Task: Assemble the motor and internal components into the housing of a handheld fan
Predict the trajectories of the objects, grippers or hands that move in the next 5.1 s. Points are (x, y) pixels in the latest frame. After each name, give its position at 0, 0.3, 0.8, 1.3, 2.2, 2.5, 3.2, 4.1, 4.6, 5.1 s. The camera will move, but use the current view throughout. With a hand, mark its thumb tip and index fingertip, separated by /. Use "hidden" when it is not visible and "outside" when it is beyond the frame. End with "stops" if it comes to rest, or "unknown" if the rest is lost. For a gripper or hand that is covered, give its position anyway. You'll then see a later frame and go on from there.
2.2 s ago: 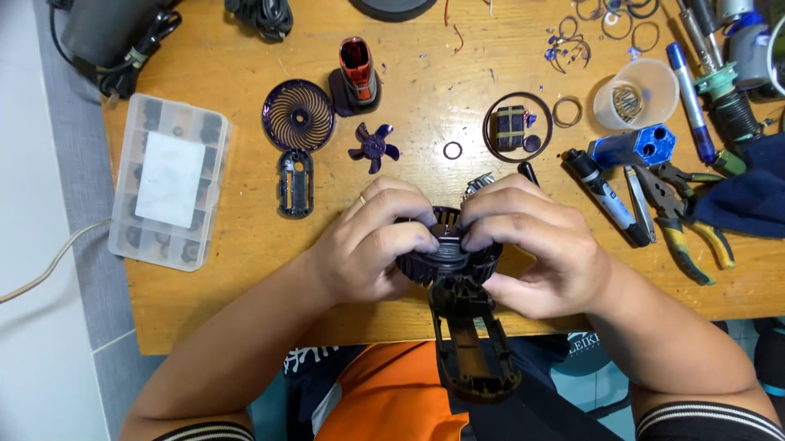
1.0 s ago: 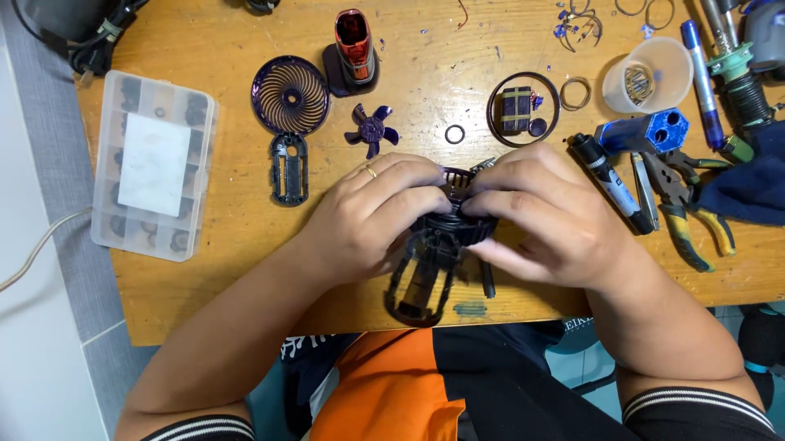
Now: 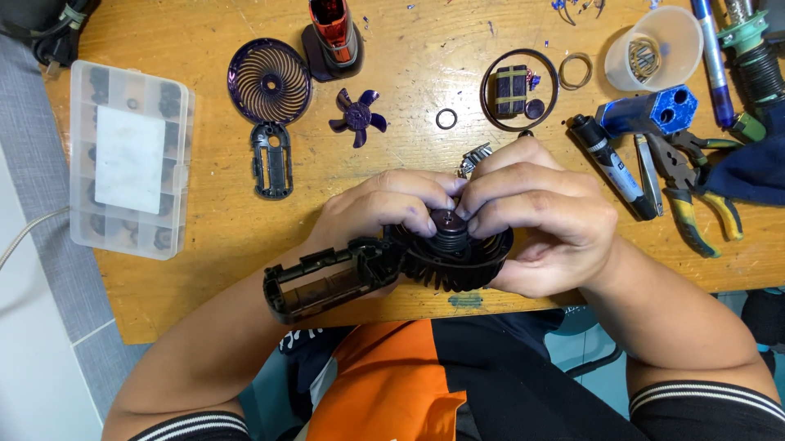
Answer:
dark purple fan housing with motor and handle: (446, 245) (445, 240) (440, 221) (445, 212) (445, 218) (447, 214) (427, 180) (432, 184) (435, 196) (433, 196)
left hand: (413, 254)/(430, 234) (414, 238)/(434, 230) (408, 220)/(419, 213) (416, 212)/(407, 215) (396, 237)/(401, 214) (397, 226)/(402, 209) (425, 196)/(436, 129) (415, 211)/(437, 138) (417, 223)/(430, 169) (408, 222)/(428, 178)
right hand: (470, 266)/(475, 229) (468, 248)/(473, 220) (460, 238)/(472, 203) (460, 228)/(479, 195) (471, 239)/(488, 213) (471, 231)/(486, 209) (463, 200)/(462, 184) (458, 193)/(462, 143) (454, 210)/(450, 162) (448, 210)/(455, 171)

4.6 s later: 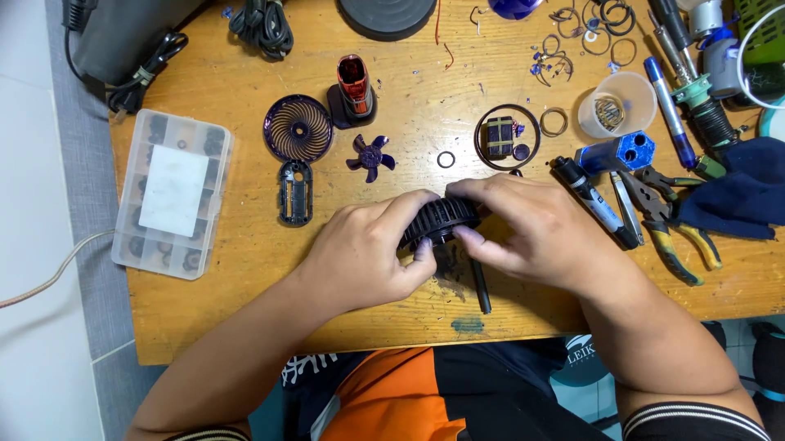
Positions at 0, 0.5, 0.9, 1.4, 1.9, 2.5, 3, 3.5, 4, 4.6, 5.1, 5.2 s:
dark purple fan housing with motor and handle: (438, 220) (437, 221) (436, 223) (435, 223) (435, 228) (435, 224) (443, 210) (440, 211) (444, 222) (444, 222) (425, 210) (423, 209)
left hand: (422, 244)/(434, 198) (415, 243)/(432, 206) (417, 246)/(434, 200) (420, 242)/(440, 203) (422, 247)/(441, 212) (423, 243)/(439, 207) (420, 229)/(428, 184) (420, 229)/(433, 185) (423, 247)/(432, 199) (422, 243)/(433, 206) (414, 221)/(419, 208) (413, 214)/(415, 207)
right hand: (455, 232)/(451, 191) (450, 232)/(455, 199) (454, 231)/(450, 194) (454, 229)/(450, 187) (454, 237)/(446, 197) (450, 229)/(449, 193) (462, 222)/(464, 166) (459, 225)/(455, 163) (467, 242)/(458, 184) (458, 237)/(451, 191) (509, 139)/(505, 116) (461, 146)/(458, 125)

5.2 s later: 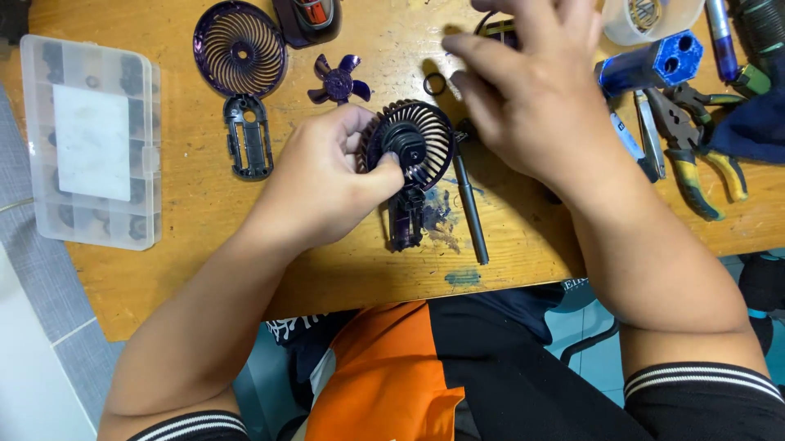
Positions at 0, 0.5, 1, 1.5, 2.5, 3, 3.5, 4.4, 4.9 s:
dark purple fan housing with motor and handle: (408, 152) (405, 132) (415, 125) (416, 131) (407, 132) (408, 133) (413, 142) stops
small black rubber O-ring: (434, 83) (463, 69) (431, 146) (429, 147) (425, 149) (426, 150) (431, 151) stops
left hand: (396, 160)/(399, 151) (395, 139)/(395, 124) (409, 149)/(409, 75) (420, 166)/(411, 78) (414, 164)/(396, 79) (411, 167)/(396, 84) (418, 177)/(407, 88) (417, 179)/(413, 99) (415, 174)/(415, 90)
right hand: (452, 66)/(449, 37) (472, 61)/(481, 54) (441, 148)/(448, 134) (442, 141)/(455, 135) (445, 142)/(456, 144) (447, 130)/(458, 137) (452, 132)/(461, 134) (451, 137)/(461, 144) (451, 142)/(462, 139)

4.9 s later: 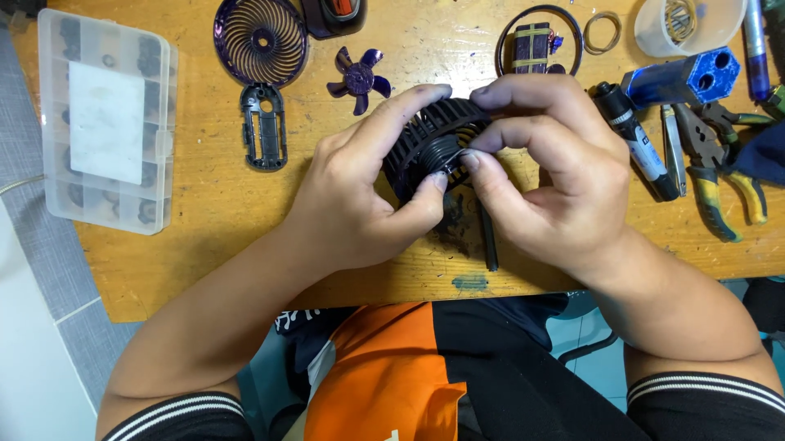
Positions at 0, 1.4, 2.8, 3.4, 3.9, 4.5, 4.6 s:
dark purple fan housing with motor and handle: (437, 148) (438, 139) (430, 122) (439, 129) (445, 134) (451, 139) (451, 139)
small black rubber O-ring: (453, 159) (451, 152) (448, 140) (455, 152) (462, 149) (469, 153) (469, 153)
left hand: (433, 176)/(440, 90) (441, 166)/(437, 81) (433, 147)/(402, 62) (440, 161)/(415, 74) (442, 166)/(422, 79) (442, 171)/(429, 88) (441, 172)/(431, 90)
right hand: (473, 146)/(483, 143) (465, 147)/(474, 137) (451, 149)/(460, 128) (470, 149)/(478, 148) (485, 139)/(489, 141) (494, 142)/(497, 136) (496, 142)/(498, 136)

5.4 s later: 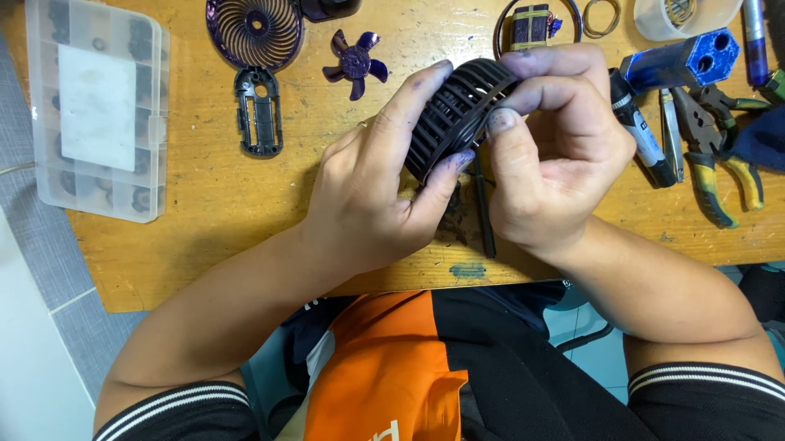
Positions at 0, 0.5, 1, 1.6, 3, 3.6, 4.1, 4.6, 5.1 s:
dark purple fan housing with motor and handle: (456, 119) (460, 117) (462, 116) (463, 115) (445, 114) (439, 111) (424, 109) (437, 114) (427, 138)
small black rubber O-ring: (478, 132) (479, 128) (480, 126) (481, 125) (465, 121) (456, 119) hidden hidden hidden
left hand: (456, 152)/(436, 73) (457, 150)/(434, 71) (459, 148)/(433, 70) (463, 144)/(430, 72) (448, 145)/(415, 60) (439, 139)/(417, 51) (420, 115)/(418, 50) (436, 132)/(438, 48) (424, 154)/(433, 86)
right hand: (505, 108)/(503, 110) (508, 103)/(505, 105) (510, 101)/(507, 100) (511, 97)/(506, 100) (493, 98)/(491, 94) (483, 105)/(487, 100) (453, 127)/(452, 92) (444, 131)/(473, 98) (437, 163)/(455, 129)

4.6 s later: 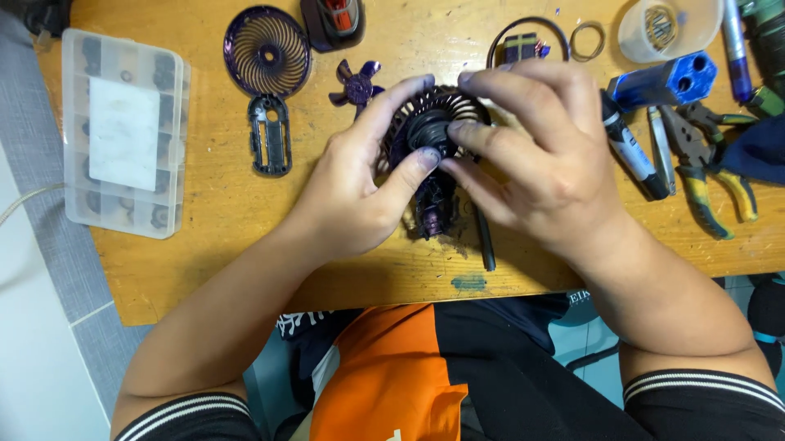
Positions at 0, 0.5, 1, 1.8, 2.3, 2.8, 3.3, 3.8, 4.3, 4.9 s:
dark purple fan housing with motor and handle: (432, 137) (424, 158) (406, 178) stops
left hand: (430, 153)/(432, 78) (421, 173)/(429, 111) (396, 185)/(397, 127) (392, 176)/(387, 190) (398, 177)/(389, 179) (374, 180)/(382, 194) (400, 181)/(378, 186) (397, 183)/(384, 191) (396, 188)/(374, 190) (396, 190)/(379, 190)
right hand: (438, 152)/(464, 123) (433, 181)/(449, 150) (410, 191)/(424, 164) (407, 186)/(426, 164) (415, 185)/(423, 164) (416, 189)/(433, 173) (416, 193)/(426, 168) (412, 192)/(422, 169) (412, 190)/(417, 163) (415, 186)/(419, 162)

